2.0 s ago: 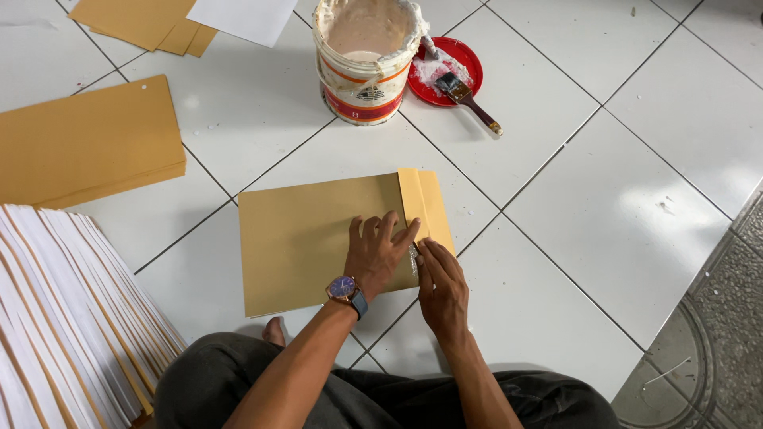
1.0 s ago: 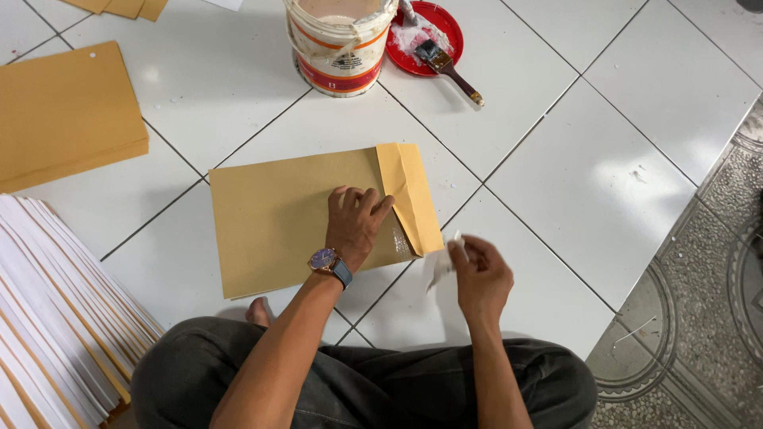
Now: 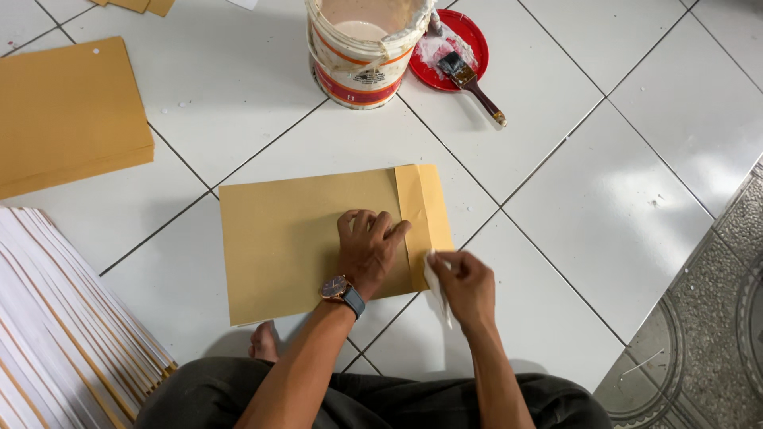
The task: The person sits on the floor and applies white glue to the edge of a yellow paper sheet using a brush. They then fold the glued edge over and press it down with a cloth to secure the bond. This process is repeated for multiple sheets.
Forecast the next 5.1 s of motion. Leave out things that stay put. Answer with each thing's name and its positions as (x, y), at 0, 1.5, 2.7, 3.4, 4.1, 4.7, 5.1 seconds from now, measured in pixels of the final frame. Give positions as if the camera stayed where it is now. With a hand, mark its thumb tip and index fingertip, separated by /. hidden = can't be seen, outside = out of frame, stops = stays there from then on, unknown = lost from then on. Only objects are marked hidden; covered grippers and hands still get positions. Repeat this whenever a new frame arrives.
small white cloth: (438, 284) (418, 193) (432, 279) (441, 269) (424, 265) (430, 283) (415, 345)
left hand: (387, 232)/(400, 230) (391, 233)/(401, 229) (386, 230)/(399, 229) (384, 231)/(396, 212) (376, 225)/(384, 208) (375, 226)/(383, 209) (380, 235)/(387, 228)
right hand: (427, 261)/(436, 260) (414, 169)/(420, 169) (426, 264)/(437, 264) (414, 266)/(421, 261) (406, 262)/(409, 257) (409, 288)/(414, 280) (457, 301)/(454, 298)

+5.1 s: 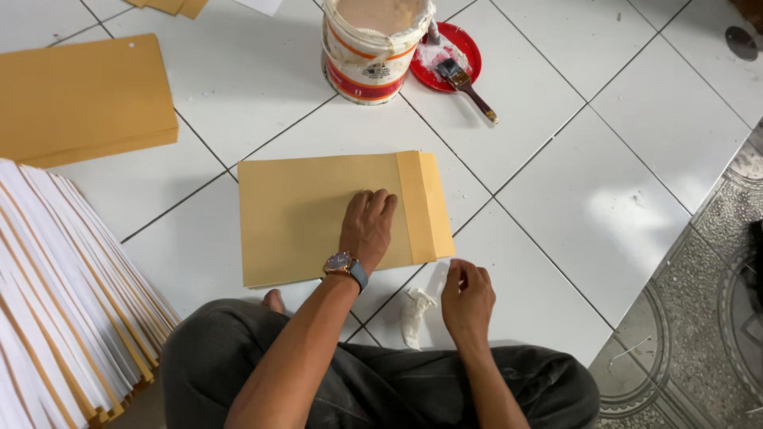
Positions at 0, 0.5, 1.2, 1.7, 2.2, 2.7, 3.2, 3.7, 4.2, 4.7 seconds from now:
yellow paper-covered booklet: (336, 216) (337, 221) (345, 231) (402, 197) (333, 241) (306, 242) (305, 231) (305, 227) (304, 228) (311, 221)
small white cloth: (415, 315) (415, 315) (415, 315) (422, 307) (449, 270) (400, 220) (367, 164) (367, 161) (417, 228) (417, 227)
left hand: (384, 210)/(390, 203) (375, 227)/(392, 209) (363, 243)/(372, 217) (270, 81)/(232, 84) (329, 184)/(337, 161) (359, 200)/(353, 175) (362, 199)/(352, 169) (363, 195)/(353, 167) stops
right hand: (455, 267)/(452, 267) (417, 250)/(434, 240) (462, 251)/(448, 250) (431, 319)/(425, 286) (452, 268)/(461, 251) (401, 209)/(405, 198) (367, 155)/(367, 148) (366, 152)/(368, 144) (414, 218)/(418, 211) (418, 222)/(419, 214)

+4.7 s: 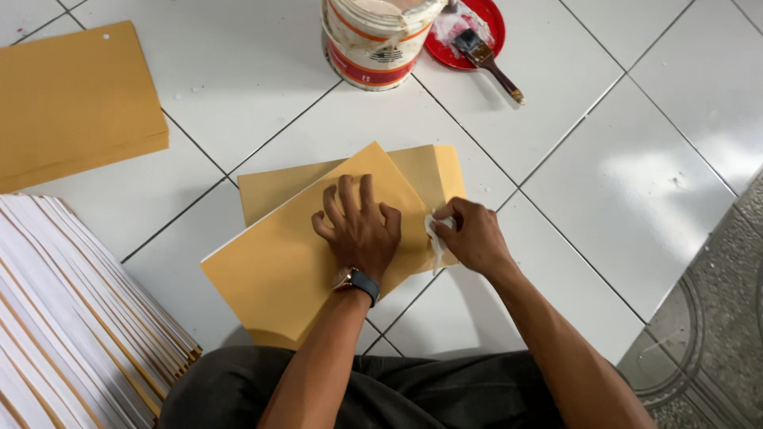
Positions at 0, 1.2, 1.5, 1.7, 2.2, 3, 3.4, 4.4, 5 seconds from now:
yellow paper-covered booklet: (320, 248) (448, 367) hidden hidden hidden hidden hidden hidden hidden
small white cloth: (435, 236) (453, 342) stops
paintbrush with dark wooden handle: (489, 64) (489, 64) (489, 64) (489, 64) (489, 64) (489, 64) (489, 64) (512, 22) (494, 20)
left hand: (381, 206)/(366, 179) (411, 235)/(393, 204) unknown
right hand: (436, 231)/(437, 221) (478, 369)/(483, 323) outside unknown

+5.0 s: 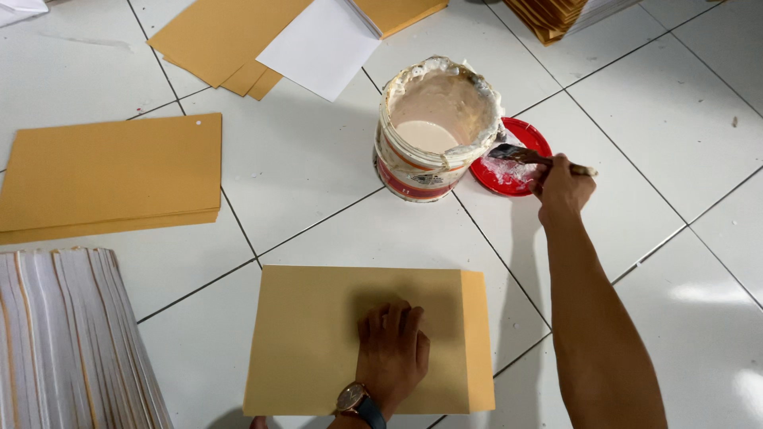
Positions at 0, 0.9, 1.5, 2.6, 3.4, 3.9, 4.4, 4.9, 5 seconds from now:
paintbrush with dark wooden handle: (540, 160) (527, 277) outside (488, 242) (467, 297) (476, 300) (514, 198) stops
right hand: (557, 158)/(549, 164) (544, 275)/(533, 276) outside (488, 250)/(480, 242) (474, 314)/(464, 302) (478, 292)/(475, 287) (537, 230)/(520, 208) outside/(475, 419) (482, 425)/(470, 413)

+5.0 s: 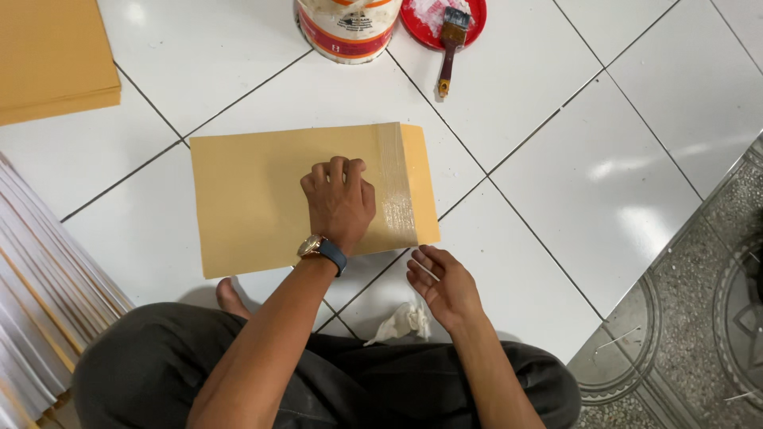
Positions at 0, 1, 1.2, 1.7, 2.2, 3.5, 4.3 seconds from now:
small white cloth: (403, 323) (403, 323) (403, 323) (403, 323) (396, 322) (391, 156) (402, 190)
left hand: (357, 180)/(360, 171) (384, 180)/(375, 184) (402, 181)/(383, 192) (393, 187)/(383, 194) (386, 187)/(378, 201) (386, 189)/(374, 197) (384, 192)/(374, 196)
right hand: (430, 250)/(419, 248) (419, 225)/(415, 217) (405, 230)/(402, 216) (397, 235)/(398, 215) (409, 316)/(406, 308) (401, 152)/(410, 149) (402, 190)/(411, 193)

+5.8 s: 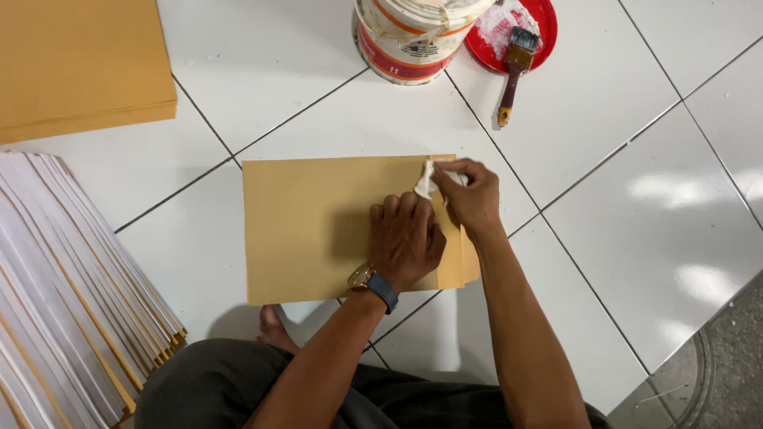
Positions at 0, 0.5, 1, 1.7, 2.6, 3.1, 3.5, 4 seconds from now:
yellow paper-covered booklet: (352, 226) (351, 228) (348, 229) (350, 233) (352, 243) (354, 258) (384, 341) (328, 256)
small white cloth: (432, 180) (426, 182) (435, 292) (426, 197) (448, 351) (448, 351) (437, 338) (483, 309)
left hand: (436, 229)/(425, 225) (435, 231)/(424, 228) (416, 230)/(416, 220) (413, 228)/(422, 212) (426, 228)/(438, 223) (367, 296)/(376, 265) (374, 302)/(443, 224) (326, 206)/(345, 170)
right hand: (432, 173)/(438, 170) (430, 178)/(439, 176) (436, 291)/(444, 282) (429, 191)/(437, 188) (456, 279)/(474, 259) (479, 269)/(469, 239) (446, 348)/(449, 340) (490, 316)/(488, 297)

